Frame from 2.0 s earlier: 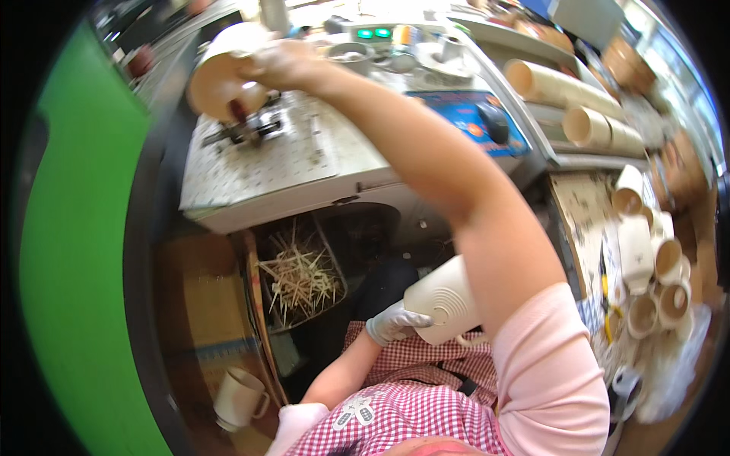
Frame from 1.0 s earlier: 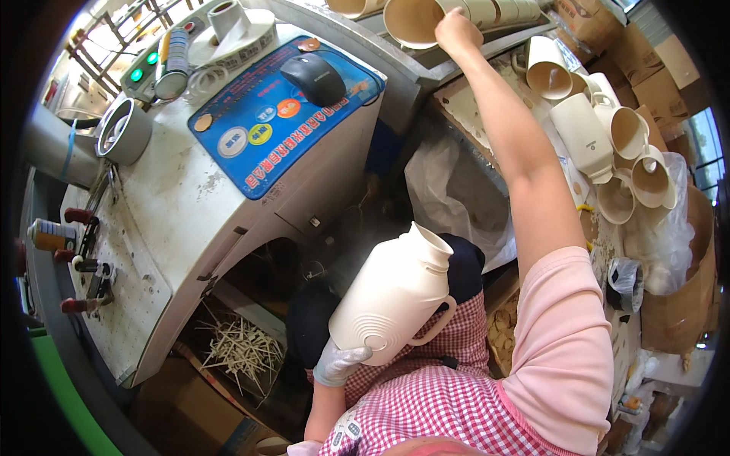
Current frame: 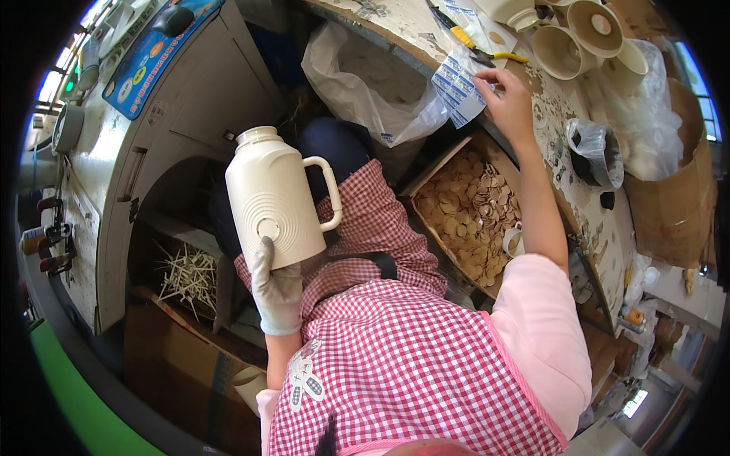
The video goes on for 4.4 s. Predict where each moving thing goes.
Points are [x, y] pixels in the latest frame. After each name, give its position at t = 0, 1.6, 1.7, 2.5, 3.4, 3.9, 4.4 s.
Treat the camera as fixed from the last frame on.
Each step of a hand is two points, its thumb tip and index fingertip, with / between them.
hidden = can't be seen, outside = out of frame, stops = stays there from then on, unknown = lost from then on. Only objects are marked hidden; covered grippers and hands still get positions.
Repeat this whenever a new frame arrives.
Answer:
cream plastic jug shell: [274, 199] [247, 216] [242, 217] [236, 231] [243, 202] [215, 220] [217, 211]
yellow and black knife: [453, 27] [453, 27] [453, 27] [453, 27] [453, 27] [430, 16] hidden
tan round disc: hidden [303, 221] [293, 226] [297, 237] [241, 225] [225, 221] [249, 197]
left hand: [262, 243]/[263, 221] [283, 248]/[277, 222] [285, 249]/[278, 223] [292, 248]/[279, 231] [247, 230]/[236, 216] [216, 242]/[225, 216] [240, 224]/[247, 202]
right hand: [478, 78]/[480, 75] [328, 213]/[323, 206] [305, 224]/[301, 218] [297, 231]/[315, 229] [289, 192]/[301, 176] outside [287, 209]/[246, 196]

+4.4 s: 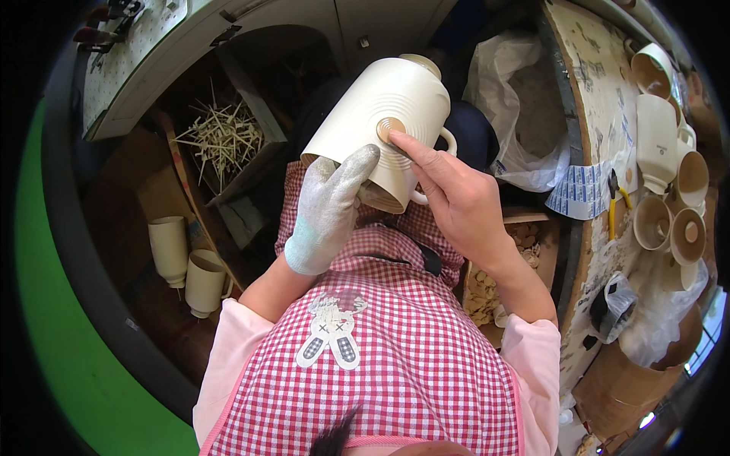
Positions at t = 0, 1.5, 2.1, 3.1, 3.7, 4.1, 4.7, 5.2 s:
cream plastic jug shell: [380, 128] [110, 135] hidden hidden hidden hidden hidden hidden
cream plastic jug shell: [205, 283] [205, 283] [205, 283] [176, 260] [372, 238] [386, 245] [327, 233] [291, 211]
yellow and black knife: hidden [282, 20] [456, 131] [474, 251] [465, 184] [439, 260] [382, 213] [367, 193]
tan round disc: [390, 130] [89, 171] hidden hidden hidden hidden hidden hidden
thin white plastic sprue: hidden hidden hidden hidden [447, 192] [373, 249] [333, 265] [362, 261]
left hand: [362, 147]/[372, 127] [82, 198]/[67, 173] unknown
right hand: [415, 172]/[397, 130] outside [466, 69]/[445, 70] [512, 184]/[500, 160] [441, 204]/[430, 146] [451, 235]/[428, 221] [401, 223]/[417, 205] [383, 204]/[401, 198]

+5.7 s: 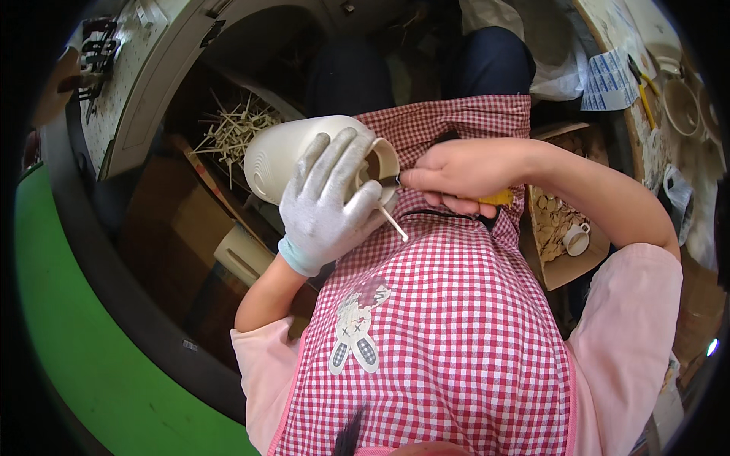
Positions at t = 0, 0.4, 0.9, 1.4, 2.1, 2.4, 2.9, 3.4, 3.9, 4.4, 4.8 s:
cream plastic jug shell: [306, 160] [269, 138] [155, 128] [244, 28] [256, 102] [289, 105] [300, 75] outside outside stops
yellow and black knife: [451, 189] [422, 157] [621, 31] stops
translucent white ring: hidden hidden hidden hidden [433, 6] [332, 120] [308, 92] [281, 62] hidden hidden hidden
left hand: [382, 199]/[365, 192] [289, 169]/[265, 161] [124, 183]/[94, 200] [168, 127]/[161, 125] [358, 129]/[219, 49] [379, 139]/[276, 47] [389, 139]/[304, 46] [340, 94]/[284, 63] [409, 12]/[405, 13] [386, 15]/[382, 16] [406, 17]/[399, 16]
right hand: [410, 174]/[446, 204] [406, 130]/[426, 153] [569, 8]/[567, 2] [523, 14]/[526, 11] [470, 26]/[427, 4] [368, 144]/[331, 131] [369, 138]/[346, 126] outside unknown

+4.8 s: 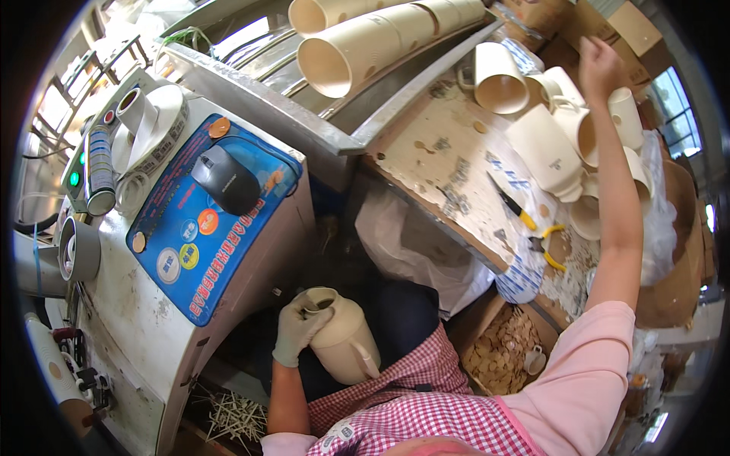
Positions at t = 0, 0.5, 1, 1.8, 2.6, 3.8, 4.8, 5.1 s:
cream plastic jug shell: [340, 336] [334, 317] [330, 317] [329, 313] [330, 329] [333, 360] [332, 328] [331, 331]
cream plastic jug shell: [323, 13] [320, 20] [459, 37] [634, 141] [634, 141] hidden hidden hidden
left hand: [330, 311]/[324, 307] [330, 303]/[323, 298] [318, 299]/[314, 295] [323, 296]/[312, 298] [323, 324]/[316, 319] [335, 340]/[323, 323] [335, 332]/[318, 326] [336, 332]/[318, 327]
right hand: [578, 40]/[588, 43] [341, 11]/[350, 11] [555, 5]/[543, 1] outside outside unknown

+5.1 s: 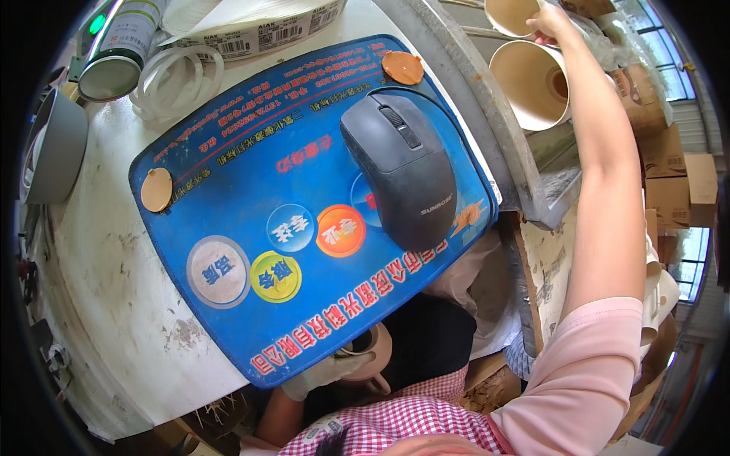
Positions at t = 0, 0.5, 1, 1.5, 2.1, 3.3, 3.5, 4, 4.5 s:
cream plastic jug shell: [363, 356] [360, 386] [346, 400] [372, 427] [368, 433] [371, 438] [372, 437] [376, 436] [375, 432]
tan round disc: hidden hidden hidden hidden [382, 452] [376, 440] [380, 446] [376, 445] [371, 439]
left hand: [369, 358]/[349, 345] [367, 393]/[342, 390] [378, 359]/[321, 341] outside/[367, 443] outside/[362, 435] [372, 455]/[361, 434] outside/[364, 437] [370, 455]/[366, 434] [376, 453]/[368, 431]
right hand: [507, 7]/[508, 6] [514, 374]/[499, 369] [472, 375]/[473, 372] [443, 359]/[448, 354] [390, 454]/[386, 442] [375, 441]/[395, 430] [386, 447]/[398, 431] [387, 448]/[400, 433] [380, 443]/[396, 428]

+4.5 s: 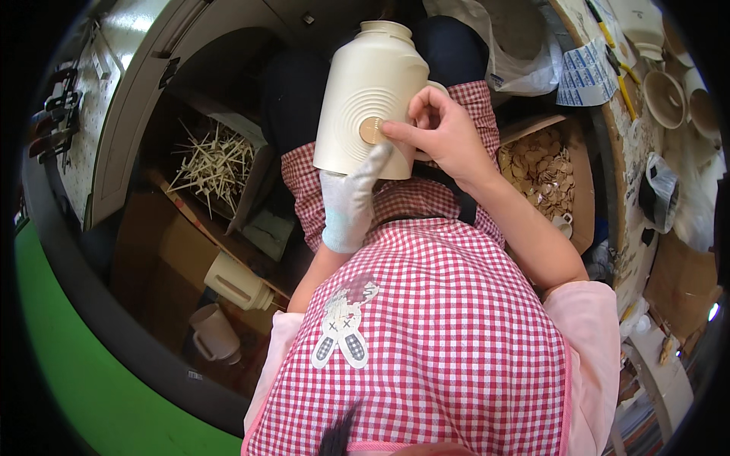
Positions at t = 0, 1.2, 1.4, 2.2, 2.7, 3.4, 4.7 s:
cream plastic jug shell: [371, 103] [374, 74] [370, 78] [368, 76] [369, 87] [366, 90] [379, 53]
yellow and black knife: [601, 25] [601, 25] [601, 25] [601, 25] [593, 10] hidden hidden
tan round disc: [372, 130] [379, 121] [362, 113] [352, 96] [370, 91] [381, 87] [320, 113]
left hand: [376, 145]/[367, 118] [372, 150]/[377, 118] [365, 133]/[357, 106] [357, 103]/[351, 86] [349, 106]/[362, 90] [360, 104]/[371, 97] [248, 102]/[265, 83]
right hand: [383, 131]/[409, 120] [395, 126]/[407, 125] [373, 124]/[416, 109] [490, 14]/[496, 10] outside [434, 121]/[391, 89] [482, 13]/outside

